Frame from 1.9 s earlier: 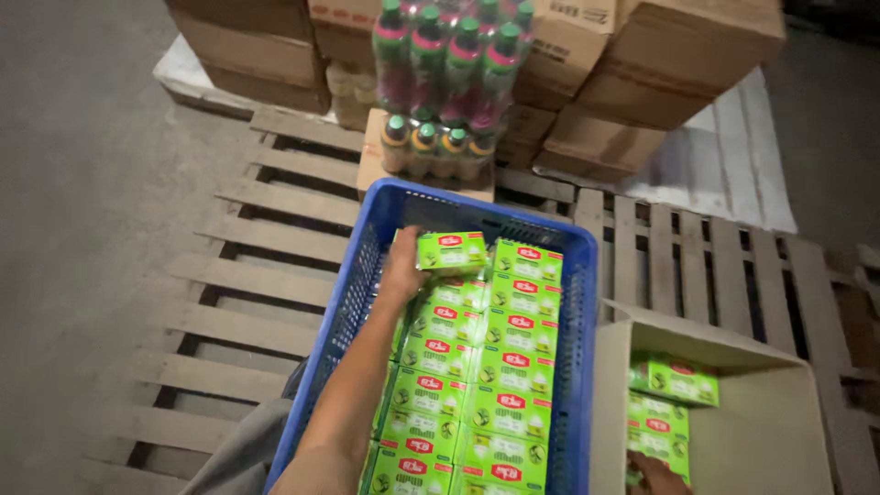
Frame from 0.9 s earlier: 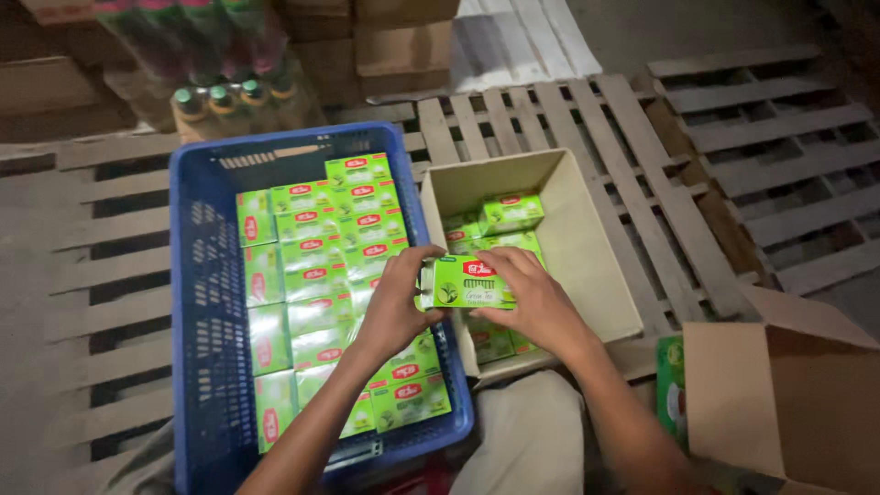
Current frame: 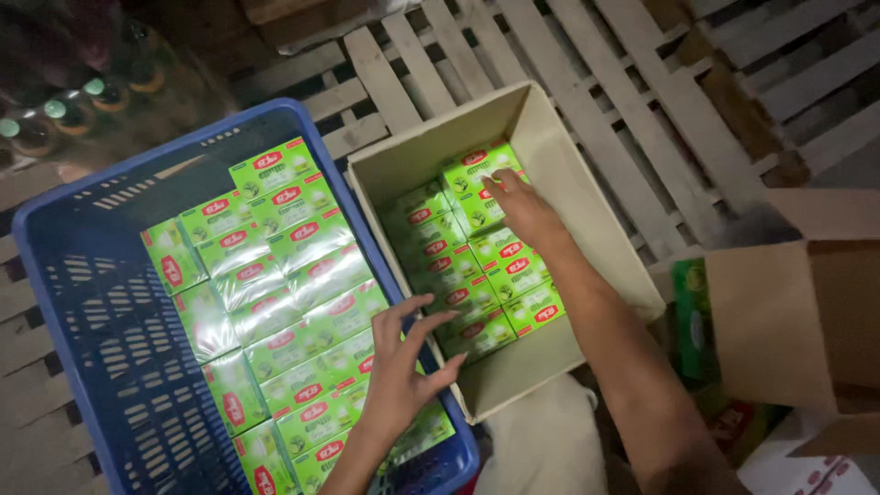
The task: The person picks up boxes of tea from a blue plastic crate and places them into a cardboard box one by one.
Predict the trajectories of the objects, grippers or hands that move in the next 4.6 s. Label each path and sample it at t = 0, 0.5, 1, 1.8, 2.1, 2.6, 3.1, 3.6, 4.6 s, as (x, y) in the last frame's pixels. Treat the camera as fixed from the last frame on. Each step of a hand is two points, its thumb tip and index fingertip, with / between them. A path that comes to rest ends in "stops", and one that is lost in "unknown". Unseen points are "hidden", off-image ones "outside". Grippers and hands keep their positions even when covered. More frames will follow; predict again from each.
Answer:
green tea box: (346, 315) (346, 315) (346, 315) (360, 361) (356, 366) (344, 374) (337, 380) (475, 319) (504, 238)
left hand: (463, 355)/(452, 318) (460, 361)/(448, 326) (392, 383)/(378, 342) (351, 369)/(313, 362) (344, 370)/(315, 371) (329, 375)/(283, 371) (295, 400)/(245, 367) (419, 399)/(365, 337) (479, 422)/(475, 355)
right hand: (515, 216)/(485, 180) (520, 215)/(486, 182) (503, 246)/(463, 211) (454, 348)/(450, 322) (452, 340)/(447, 320) (451, 340)/(447, 319) (421, 403)/(416, 335) (497, 358)/(478, 289) (521, 258)/(505, 216)

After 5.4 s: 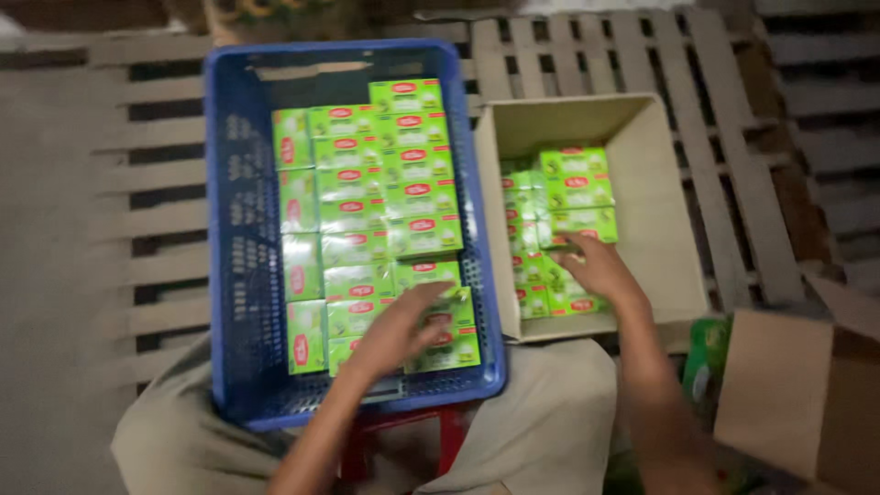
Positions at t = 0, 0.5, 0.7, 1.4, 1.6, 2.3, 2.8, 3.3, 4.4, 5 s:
green tea box: (425, 235) (421, 238) (421, 236) (414, 227) (411, 205) (570, 276) (587, 257) (576, 258) (581, 256) (588, 258)
left hand: (445, 328)/(451, 283) (394, 270)/(379, 207) (398, 264)/(385, 202) (392, 257)/(379, 201) (398, 246)/(365, 187) (549, 305)/(549, 228) (540, 299)/(531, 236) (544, 294)/(536, 235) (421, 260)/(419, 228) (410, 238)/(395, 177)
right hand: (558, 257)/(554, 233) (520, 275)/(532, 257) (522, 276)/(530, 258) (538, 255)/(539, 233) (554, 238)/(555, 222) (572, 315)/(581, 247) (608, 281)/(600, 232) (592, 278)/(586, 252) (574, 266)/(571, 240) (521, 280)/(525, 251)

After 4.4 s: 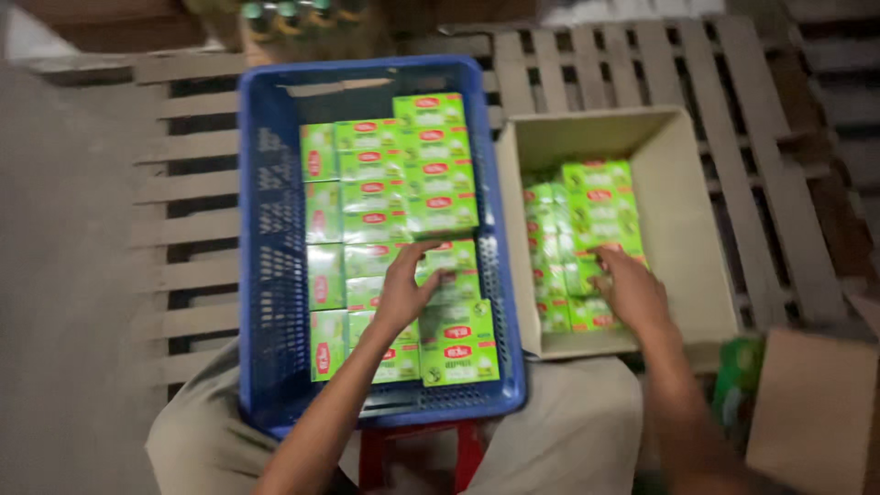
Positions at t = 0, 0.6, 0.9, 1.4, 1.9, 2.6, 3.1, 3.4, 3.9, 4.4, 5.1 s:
green tea box: (441, 212) (438, 213) (439, 211) (418, 199) (534, 263) (631, 301) (619, 307) stops
left hand: (444, 273)/(442, 241) (433, 250)/(419, 190) (414, 239)/(421, 190) (405, 233)/(392, 172) (498, 297)/(519, 214) (549, 356)/(569, 304) (544, 353)/(565, 300) (544, 353)/(561, 301) (535, 358)/(553, 309) (540, 357)/(558, 310) (412, 354)/(420, 305)
right hand: (598, 280)/(594, 254) (544, 294)/(547, 264) (542, 297)/(545, 264) (551, 277)/(552, 253) (541, 303)/(544, 221) (643, 328)/(620, 279) (629, 329)/(605, 277) (625, 325)/(615, 292) (577, 321)/(563, 296) (574, 290)/(567, 237) (576, 298)/(581, 295)

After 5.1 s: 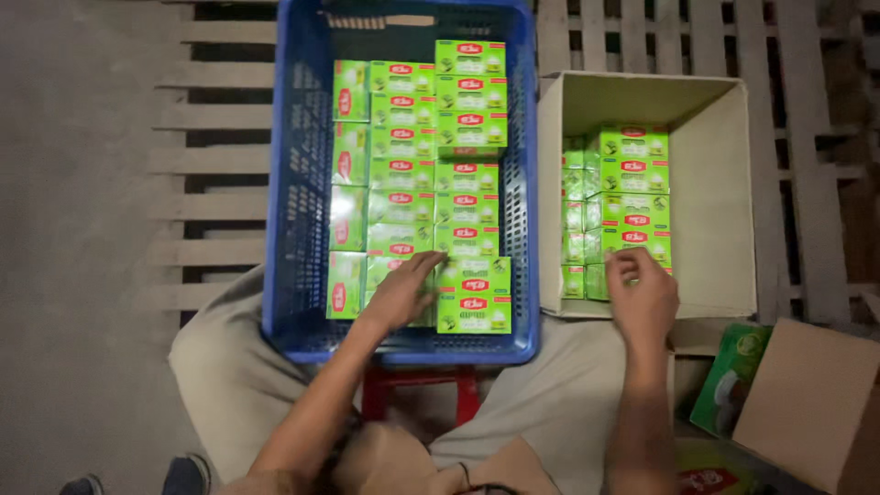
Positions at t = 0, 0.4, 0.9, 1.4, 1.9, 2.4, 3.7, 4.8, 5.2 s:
green tea box: (474, 275) (475, 270) (449, 252) (609, 260) (636, 173) (581, 147) stops
green tea box: (472, 129) (472, 129) (472, 129) (472, 129) (472, 129) (472, 129) (472, 129) (467, 101) (563, 195)
left hand: (433, 302)/(447, 255) (427, 291)/(452, 247) (417, 278)/(422, 229) (544, 284)/(576, 215) (581, 321)/(595, 261) (580, 318)/(592, 268) (437, 173)/(428, 128) (445, 137)/(432, 71) (523, 229)/(540, 147)
right hand: (606, 263)/(611, 261) (614, 251)/(618, 255) (626, 255)/(626, 254) (602, 291)/(623, 217) (630, 206)/(654, 151) (581, 170)/(588, 128) (578, 270)/(582, 256) (591, 223)/(595, 208) (573, 248)/(612, 163)

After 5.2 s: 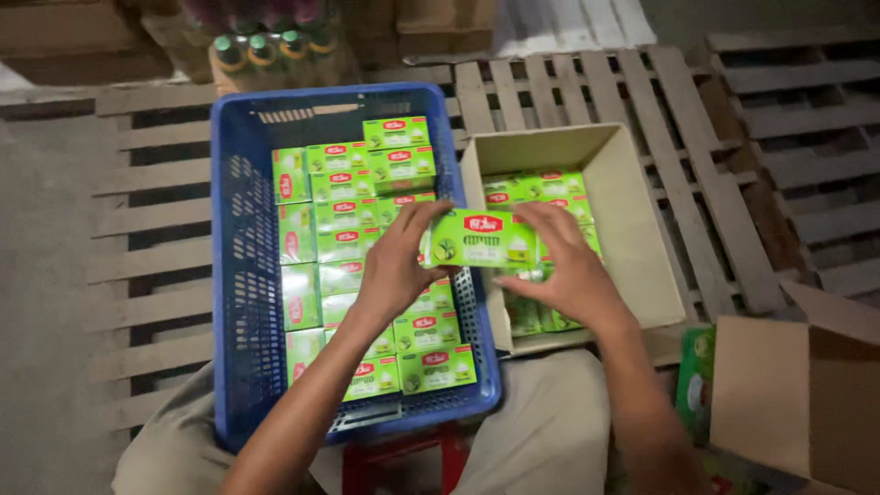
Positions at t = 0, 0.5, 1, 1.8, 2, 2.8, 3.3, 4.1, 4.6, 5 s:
green tea box: (481, 239) (559, 224) (508, 217) (506, 222) (509, 213) stops
green tea box: (437, 368) (437, 368) (437, 368) (437, 368) (437, 368) (435, 360) (418, 298) (545, 253) (516, 242) (515, 245)
left hand: (454, 275)/(453, 202) (527, 324)/(518, 272) (522, 324)/(521, 286) (523, 325)/(521, 284) (477, 324)/(477, 284) (405, 393)/(412, 342) (397, 336)/(385, 279) (511, 349)/(501, 282) (523, 362)/(517, 286) (523, 353)/(514, 286)
right hand: (499, 284)/(515, 206) (560, 255)/(568, 204) (509, 239)/(502, 199) (504, 243)/(507, 226) (511, 258)/(509, 228) (532, 287)/(537, 271) (540, 281)/(541, 252) (564, 281)/(553, 233) (518, 264)/(508, 223) (522, 265)/(514, 225)

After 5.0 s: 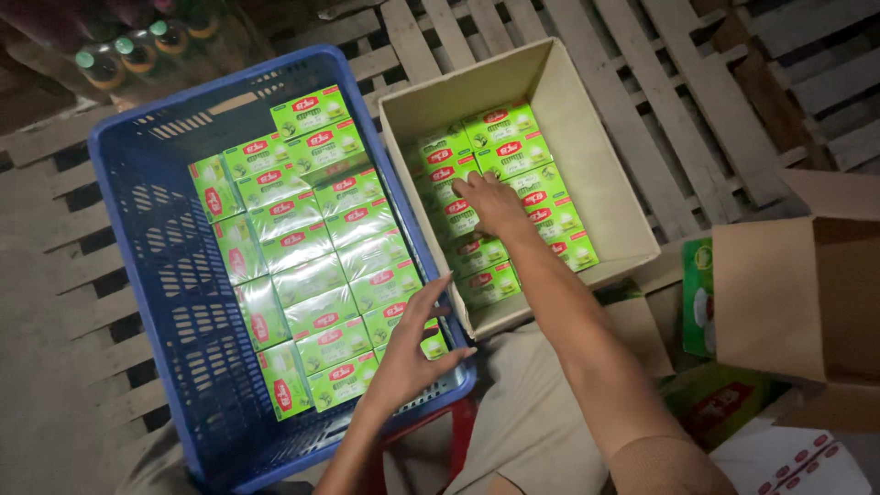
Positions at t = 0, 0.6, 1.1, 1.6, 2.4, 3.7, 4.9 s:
green tea box: (325, 147) (325, 147) (325, 147) (328, 147) (286, 143) (480, 240) (477, 242)
left hand: (472, 351)/(449, 278) (448, 344)/(422, 274) (308, 228)/(286, 194) (321, 176)/(285, 122) (271, 194)/(234, 126) (485, 359)/(480, 321) (384, 302)/(383, 268)
right hand: (481, 231)/(461, 190) (474, 239)/(465, 208) (445, 214)/(452, 194) (471, 217)/(457, 196) (433, 175)/(438, 149) (488, 263)/(461, 221) (478, 233)/(479, 230)

